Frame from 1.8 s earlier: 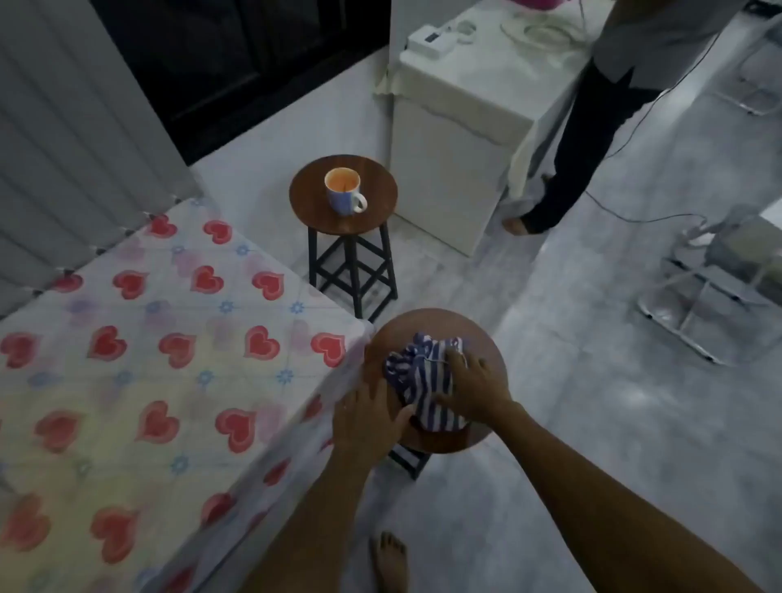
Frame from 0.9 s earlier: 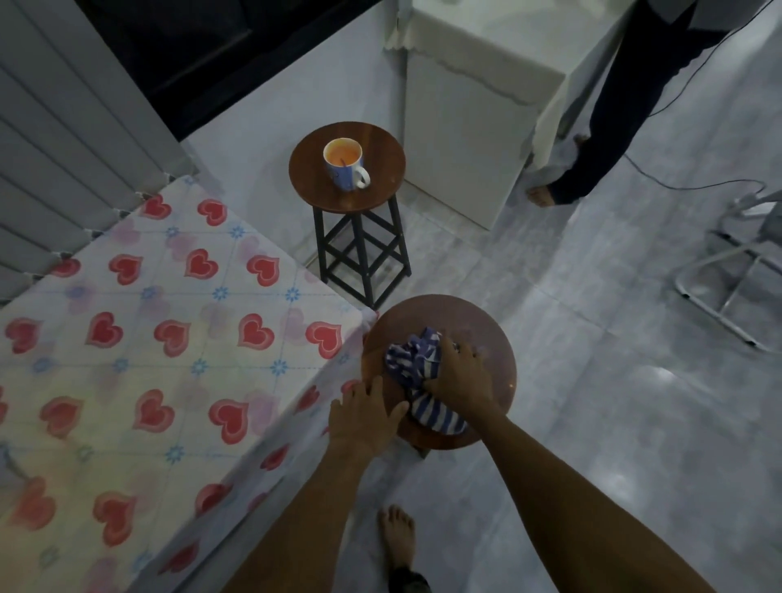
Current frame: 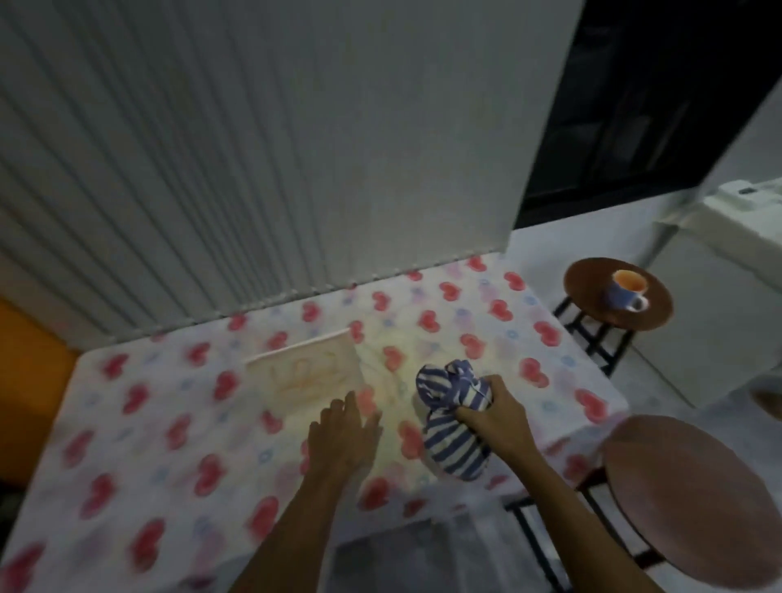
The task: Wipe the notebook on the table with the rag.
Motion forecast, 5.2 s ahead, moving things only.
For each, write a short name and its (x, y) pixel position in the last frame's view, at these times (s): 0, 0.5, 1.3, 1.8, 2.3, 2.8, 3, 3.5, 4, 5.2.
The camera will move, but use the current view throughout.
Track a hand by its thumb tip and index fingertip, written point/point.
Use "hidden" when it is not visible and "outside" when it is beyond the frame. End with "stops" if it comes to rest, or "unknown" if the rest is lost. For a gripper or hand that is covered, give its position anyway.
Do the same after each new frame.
blue and white striped rag: (453, 418) (360, 434) (389, 372) (357, 363) (327, 387) (316, 382) (303, 390) (306, 397) (307, 389) (298, 391)
cream spiral notebook: (307, 373) (310, 374) (304, 336) (307, 379) (316, 396) stops
left hand: (378, 409)/(352, 392) (255, 380)/(238, 364) (274, 308)/(283, 312) (262, 383)/(277, 383) (269, 413)/(260, 421) (287, 413)/(288, 362) (279, 428)/(287, 373) (280, 430)/(287, 375) (281, 428)/(286, 370) (280, 428)/(281, 363)
right hand: (454, 410)/(473, 396) (358, 422)/(380, 404) (388, 362)/(407, 349) (358, 354)/(376, 341) (326, 381)/(345, 365) (310, 385)/(332, 359) (298, 398)/(318, 361) (284, 412)/(299, 381) (296, 403)/(302, 371) (289, 403)/(289, 377)

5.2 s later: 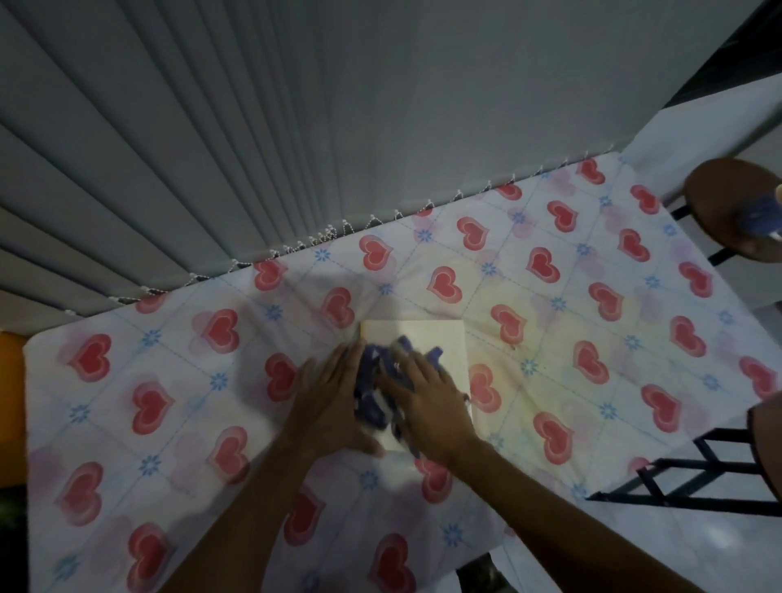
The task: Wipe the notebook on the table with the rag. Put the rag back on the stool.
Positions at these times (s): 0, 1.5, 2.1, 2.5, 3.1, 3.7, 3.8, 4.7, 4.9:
blue and white striped rag: (395, 389) (418, 355) (405, 349) (400, 370) (426, 352) (430, 449) (436, 454) outside outside
left hand: (388, 449)/(357, 345) (390, 455)/(363, 352) (393, 453)/(359, 347) (396, 451)/(362, 348) (394, 454)/(362, 348) (389, 435)/(363, 348) (396, 439)/(362, 347) (766, 501)/(735, 389) outside
right hand: (389, 409)/(378, 369) (413, 367)/(416, 321) (392, 354)/(391, 320) (393, 384)/(388, 346) (425, 362)/(428, 320) (432, 469)/(424, 411) (436, 471)/(429, 415) outside outside

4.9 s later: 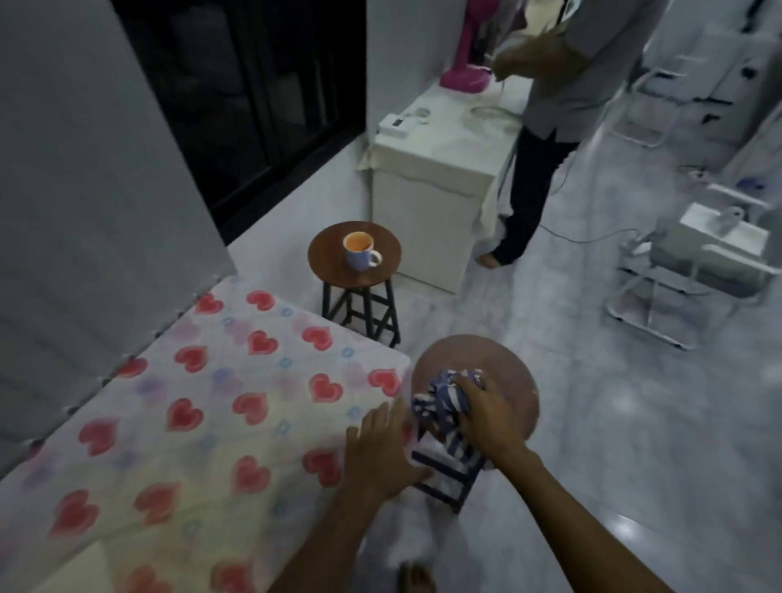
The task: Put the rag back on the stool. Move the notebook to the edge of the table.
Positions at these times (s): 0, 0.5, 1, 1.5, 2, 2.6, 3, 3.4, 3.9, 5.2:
blue and white striped rag: (448, 412) (489, 393) (485, 397) hidden hidden hidden hidden hidden hidden hidden
cream spiral notebook: (79, 575) (79, 575) (79, 575) (79, 575) outside outside outside outside outside outside
left hand: (436, 467)/(400, 394) (480, 438)/(446, 378) (388, 428)/(343, 394) outside outside outside outside outside outside outside
right hand: (465, 413)/(455, 379) (478, 417)/(479, 382) (373, 392)/(376, 358) (85, 566)/(89, 529) outside/(30, 588) outside/(27, 587) outside/(34, 576) (68, 542)/(94, 529) (103, 552)/(94, 538) outside

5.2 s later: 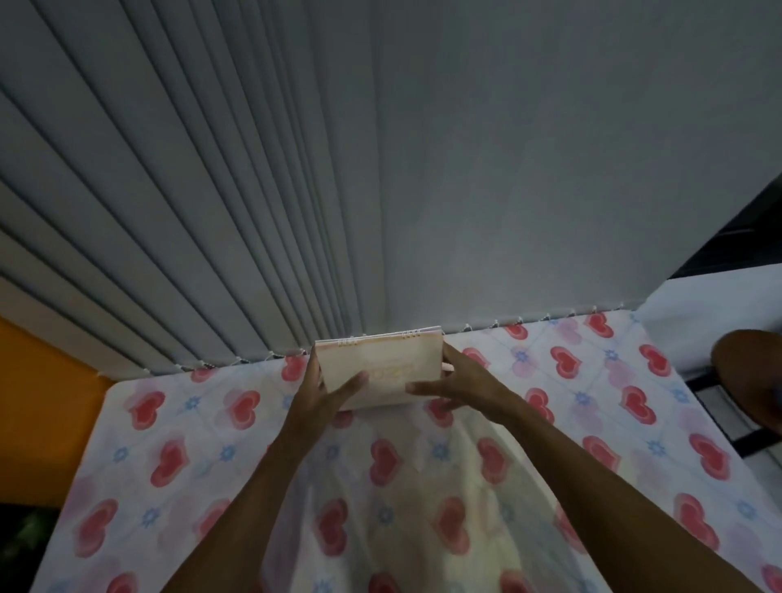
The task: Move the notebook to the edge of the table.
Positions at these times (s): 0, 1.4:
cream spiral notebook: (380, 369) (383, 336)
left hand: (367, 377)/(342, 350) (374, 347)/(341, 325)
right hand: (408, 384)/(424, 345) (405, 353)/(420, 319)

